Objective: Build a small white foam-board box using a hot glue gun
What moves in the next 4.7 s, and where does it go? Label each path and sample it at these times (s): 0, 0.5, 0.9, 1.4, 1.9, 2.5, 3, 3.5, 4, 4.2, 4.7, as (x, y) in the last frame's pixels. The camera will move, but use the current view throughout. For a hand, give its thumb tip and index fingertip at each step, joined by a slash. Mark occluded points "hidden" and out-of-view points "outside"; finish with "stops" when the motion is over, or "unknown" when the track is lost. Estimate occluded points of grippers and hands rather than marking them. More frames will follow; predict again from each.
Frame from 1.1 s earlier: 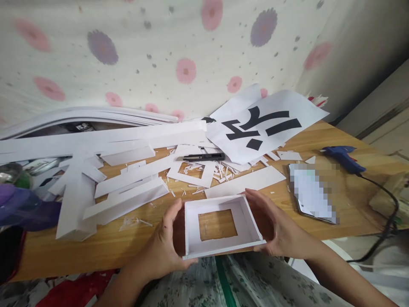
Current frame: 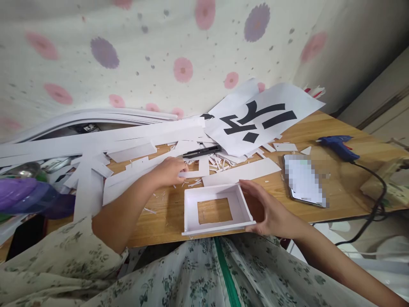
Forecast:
white foam-board box with rectangular hole: (216, 209) (213, 213) (213, 213) (213, 211) (216, 209) (214, 210) (213, 211) (211, 211) (209, 211) (206, 212) (218, 208)
flat white foam-board rectangular frame: (193, 166) (191, 159) (203, 185) (211, 205) (213, 206) (214, 207) (213, 207) (212, 208) (210, 209) stops
left hand: (184, 178)/(186, 177) (184, 176)/(182, 172) (207, 207)/(206, 186) (192, 236)/(174, 183) (189, 233)/(188, 194) (187, 226)/(191, 201) stops
right hand: (245, 230)/(239, 182) (262, 198)/(255, 160) (225, 207)/(211, 201) (229, 226)/(214, 224) (227, 227)/(213, 221) (254, 223)/(243, 191) (239, 235)/(232, 200) (237, 231)/(232, 201) (226, 219)/(224, 194) (212, 216)/(212, 184) (208, 221)/(209, 184)

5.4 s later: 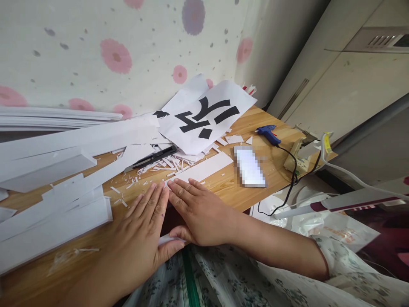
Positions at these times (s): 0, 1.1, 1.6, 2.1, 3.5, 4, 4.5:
left hand: (184, 243)/(170, 191) (180, 238)/(178, 196) stops
right hand: (167, 239)/(165, 191) (226, 192)/(214, 187) (263, 183)/(256, 183) (257, 169)/(250, 170) (260, 170)/(254, 173) (263, 166)/(257, 167) (269, 166)/(265, 167)

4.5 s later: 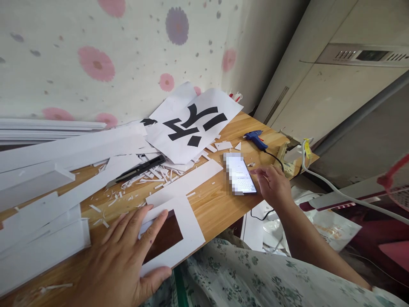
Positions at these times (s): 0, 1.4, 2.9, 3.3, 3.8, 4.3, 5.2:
left hand: (166, 259)/(165, 213) (167, 261)/(159, 223) (165, 260)/(164, 213) stops
right hand: (257, 173)/(253, 174) (140, 277)/(140, 208) (247, 177)/(241, 180) (241, 177)/(235, 178) (248, 177)/(243, 182) (247, 178)/(242, 183) (254, 180)/(250, 187)

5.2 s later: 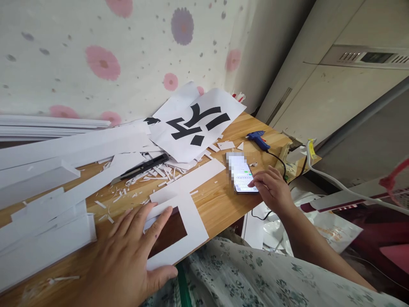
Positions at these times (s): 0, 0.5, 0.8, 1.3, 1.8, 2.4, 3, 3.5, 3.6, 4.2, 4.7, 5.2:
right hand: (256, 180)/(253, 186) (252, 178)/(246, 183) (251, 179)/(246, 182) (251, 180)/(248, 186) (262, 180)/(259, 185) (261, 180)/(258, 186) (254, 178)/(250, 181) (258, 178)/(255, 182) (258, 180)/(255, 184) (252, 182)/(247, 186) (246, 177)/(241, 177) (257, 176)/(254, 179)

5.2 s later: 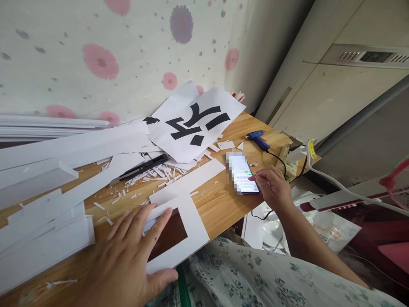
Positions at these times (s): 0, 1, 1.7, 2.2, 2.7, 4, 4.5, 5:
right hand: (257, 176)/(254, 179) (244, 178)/(238, 178) (259, 177)/(255, 182) (254, 175)/(248, 179) (244, 176)/(239, 178) (259, 174)/(256, 178) (255, 178)/(252, 182) (255, 180)/(251, 185)

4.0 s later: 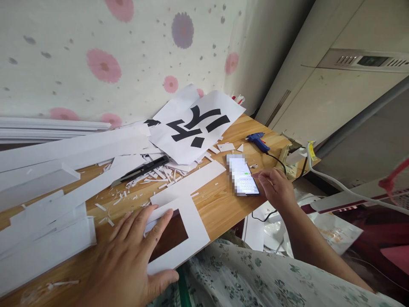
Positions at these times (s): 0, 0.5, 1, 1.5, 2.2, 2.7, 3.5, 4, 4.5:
right hand: (259, 176)/(256, 179) (255, 180)/(252, 184) (255, 182)/(251, 186) (254, 182)/(251, 186) (250, 179)/(246, 181) (257, 179)/(253, 184) (260, 178)/(256, 185) (244, 180)/(239, 181) (244, 180)/(239, 181)

